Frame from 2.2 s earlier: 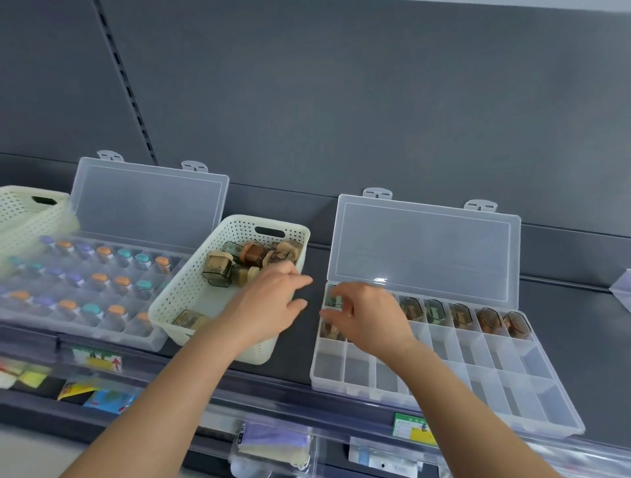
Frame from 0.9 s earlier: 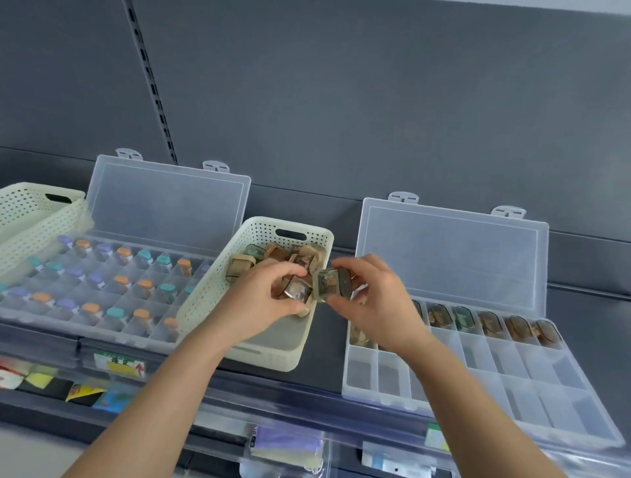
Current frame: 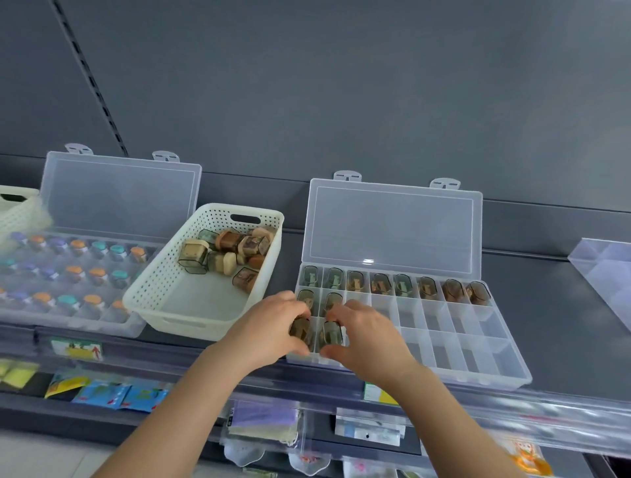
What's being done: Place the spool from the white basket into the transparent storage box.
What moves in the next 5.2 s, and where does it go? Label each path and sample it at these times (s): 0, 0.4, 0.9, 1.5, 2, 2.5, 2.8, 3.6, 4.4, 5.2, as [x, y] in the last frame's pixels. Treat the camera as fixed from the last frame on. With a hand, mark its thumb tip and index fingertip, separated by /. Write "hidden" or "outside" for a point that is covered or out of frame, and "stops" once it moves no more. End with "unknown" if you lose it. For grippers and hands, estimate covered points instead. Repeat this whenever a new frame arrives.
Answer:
tan spool in clear case: hidden hidden hidden hidden [264, 258] [350, 281] [358, 300] [356, 308] stops
brown spool in clear case: hidden hidden hidden hidden [299, 252] [394, 280] [389, 301] [380, 312] hidden [382, 313]
brown spool in clear case: hidden hidden hidden hidden hidden hidden hidden hidden [237, 243] [300, 229]
tan spool in clear case: hidden hidden hidden hidden hidden hidden hidden hidden [243, 237] [330, 232]
left hand: [314, 341]/[315, 306] [315, 336]/[317, 306] [232, 260]/[236, 244] [201, 261]/[210, 240] [262, 234]/[274, 236] [364, 289]/[364, 257] [373, 312]/[369, 282] [359, 286]/[360, 266] [223, 248]/[238, 229] [311, 245]/[311, 214]
right hand: [316, 343]/[321, 311] [314, 332]/[321, 317] [255, 277]/[261, 264] [240, 270]/[240, 259] [275, 264]/[290, 234] [372, 293]/[384, 265] [373, 311]/[380, 282] [368, 293]/[371, 278] [248, 246]/[258, 231] [329, 247]/[335, 218]

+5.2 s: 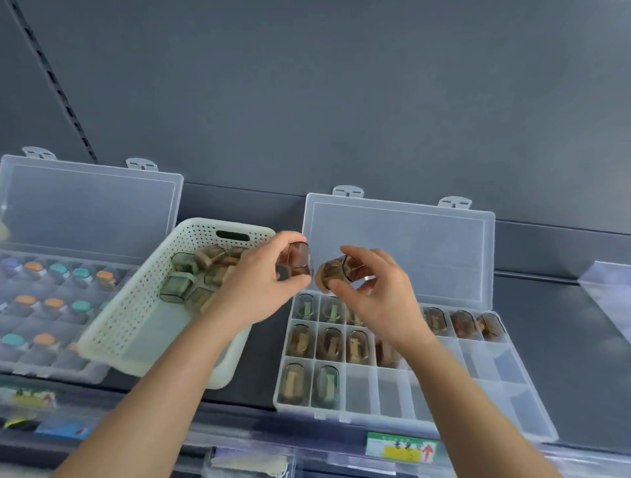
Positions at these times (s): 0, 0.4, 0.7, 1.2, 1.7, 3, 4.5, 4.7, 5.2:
brown spool in clear case: [298, 259] [425, 330] [431, 345] [426, 353] [418, 352] stops
tan spool in clear case: [335, 272] [461, 332] [461, 350] [453, 355] hidden [450, 356] stops
tan spool in clear case: [200, 301] [200, 301] [200, 301] [200, 301] [200, 301] [202, 299] [356, 391] [355, 390] [360, 396]
tan spool in clear case: hidden [240, 282] [240, 282] [240, 282] [240, 282] [230, 252] [398, 395] [400, 394] hidden
left hand: [311, 278]/[311, 242] [447, 347]/[433, 307] [443, 356]/[434, 322] [440, 354]/[425, 330] [369, 313]/[368, 288] [203, 306]/[205, 278] [378, 396]/[378, 365] [377, 396]/[375, 365] [239, 320]/[237, 296]
right hand: [331, 280]/[338, 246] [459, 346]/[457, 310] [463, 359]/[450, 326] [456, 358]/[448, 353] [408, 322]/[395, 299] [227, 263]/[233, 238] [389, 393]/[386, 372] [389, 389]/[385, 363] [298, 337]/[291, 310]

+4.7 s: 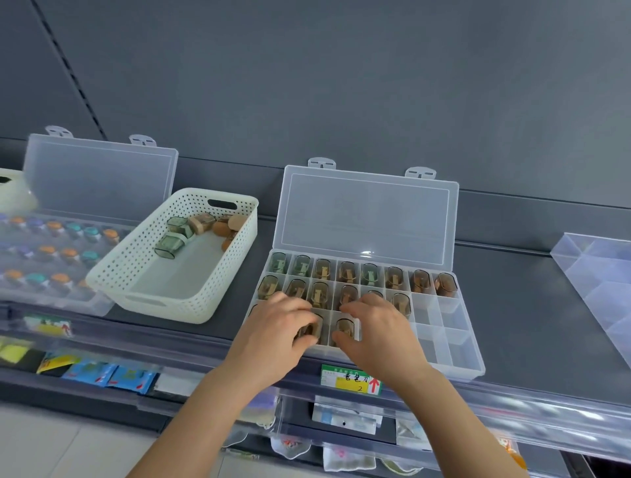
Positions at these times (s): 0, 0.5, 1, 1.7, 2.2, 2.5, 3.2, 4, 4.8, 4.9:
green spool in clear case: [170, 245] [170, 245] [171, 254] [173, 267] [171, 264] [196, 248] [369, 327] [374, 334] hidden hidden
green spool in clear case: [179, 227] [179, 227] [179, 227] [178, 230] [198, 218] [241, 234] [411, 332] [403, 339] hidden hidden
left hand: [322, 328]/[326, 306] [210, 263]/[212, 246] [161, 248]/[181, 237] [155, 262]/[178, 249] [160, 262]/[180, 245] [201, 250]/[202, 226] [387, 335]/[383, 286] [391, 340]/[391, 310] [216, 262]/[229, 250] [187, 255]/[203, 242]
right hand: [333, 323]/[335, 306] [256, 276]/[254, 256] [203, 241]/[215, 232] [180, 237]/[180, 221] [194, 226]/[199, 203] [235, 242]/[248, 216] [402, 341]/[410, 305] [394, 338]/[400, 317] [273, 274]/[274, 252] [243, 259]/[246, 239]

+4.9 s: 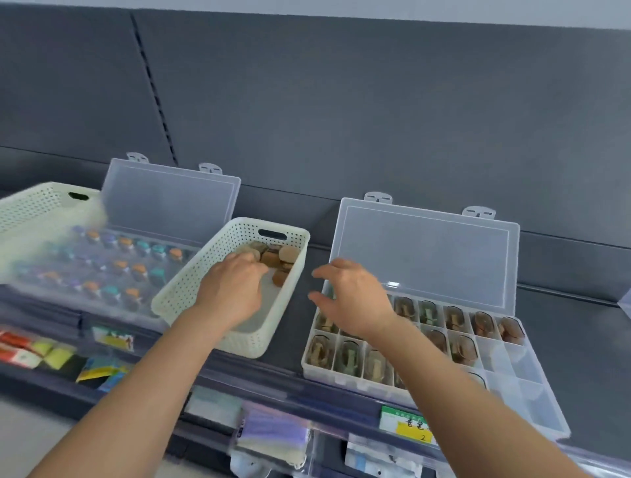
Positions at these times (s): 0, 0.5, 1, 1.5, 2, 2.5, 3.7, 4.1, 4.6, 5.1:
brown spool with orange cap: [271, 258] [271, 258] [271, 265] [269, 241] [349, 267] [321, 277] [347, 260] [475, 302] [499, 348] [492, 353]
brown spool with orange cap: [280, 278] [280, 278] [275, 278] [274, 239] [307, 341] hidden [383, 295] [503, 321] [536, 355] [524, 360]
left hand: [254, 279]/[267, 268] [241, 258]/[260, 242] [269, 262]/[275, 250] [278, 246]/[276, 224] [350, 273]/[356, 248] [315, 290]/[322, 256] [348, 268]/[347, 233] [488, 310]/[483, 274] [521, 364]/[508, 327] [512, 357]/[501, 330]
right hand: [310, 288]/[310, 268] [277, 263]/[283, 255] [269, 281]/[279, 270] [264, 223]/[288, 245] [364, 302]/[358, 288] [307, 352]/[307, 328] [378, 300]/[386, 264] [507, 325]/[500, 295] [526, 367]/[523, 344] [522, 358]/[513, 353]

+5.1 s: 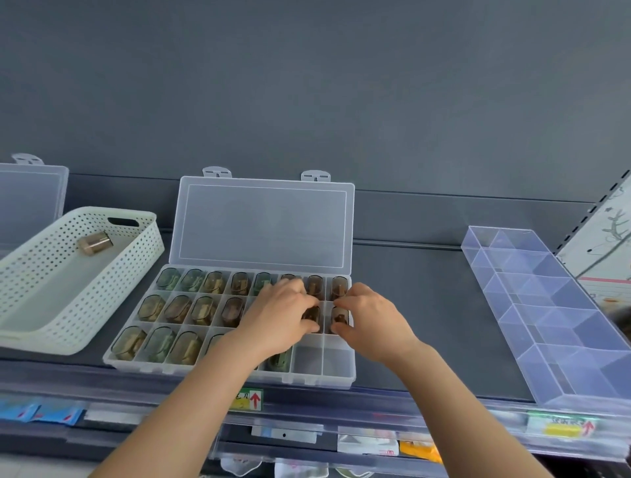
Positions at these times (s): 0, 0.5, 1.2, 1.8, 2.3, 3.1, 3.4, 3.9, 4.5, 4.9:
tan spool in clear case: [95, 242] [95, 242] [102, 240] [98, 237] [92, 233] [290, 346] [308, 348] [309, 355] stops
brown spool in clear case: hidden hidden hidden [121, 245] [123, 239] [326, 346] [340, 354] [337, 360] [321, 363] [310, 365]
left hand: [324, 316]/[325, 291] [225, 274]/[230, 249] [72, 251]/[98, 235] [101, 247]/[114, 231] [101, 249]/[103, 219] [304, 361]/[305, 317] [319, 357]/[326, 318] [318, 353]/[327, 324] [249, 321]/[251, 292] [47, 284]/[37, 261]
right hand: [334, 315]/[334, 311] [266, 280]/[262, 263] [122, 245]/[129, 245] [136, 246]/[136, 239] [126, 254]/[140, 229] [322, 355]/[330, 318] [329, 360]/[337, 328] [330, 353]/[333, 333] [277, 322]/[285, 304] [90, 304]/[118, 269]

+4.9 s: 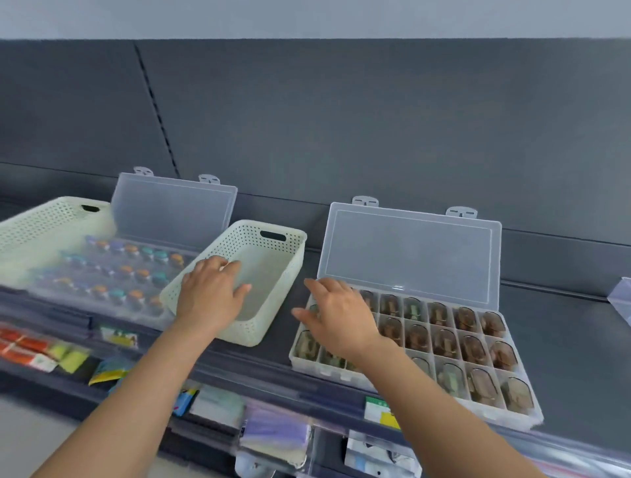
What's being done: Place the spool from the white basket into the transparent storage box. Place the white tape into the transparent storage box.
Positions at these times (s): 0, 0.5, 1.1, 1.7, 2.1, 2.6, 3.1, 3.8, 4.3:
white perforated basket: [240, 280] [237, 279] [184, 253] outside outside outside outside outside outside
left hand: [248, 282]/[237, 262] [192, 270]/[194, 255] [119, 256]/[128, 233] outside outside outside outside outside outside
right hand: [294, 304]/[305, 277] [266, 280]/[284, 264] [239, 250]/[243, 225] [34, 262]/[39, 244] outside [21, 195]/[17, 197] [30, 217]/[49, 213] outside/[21, 210] outside

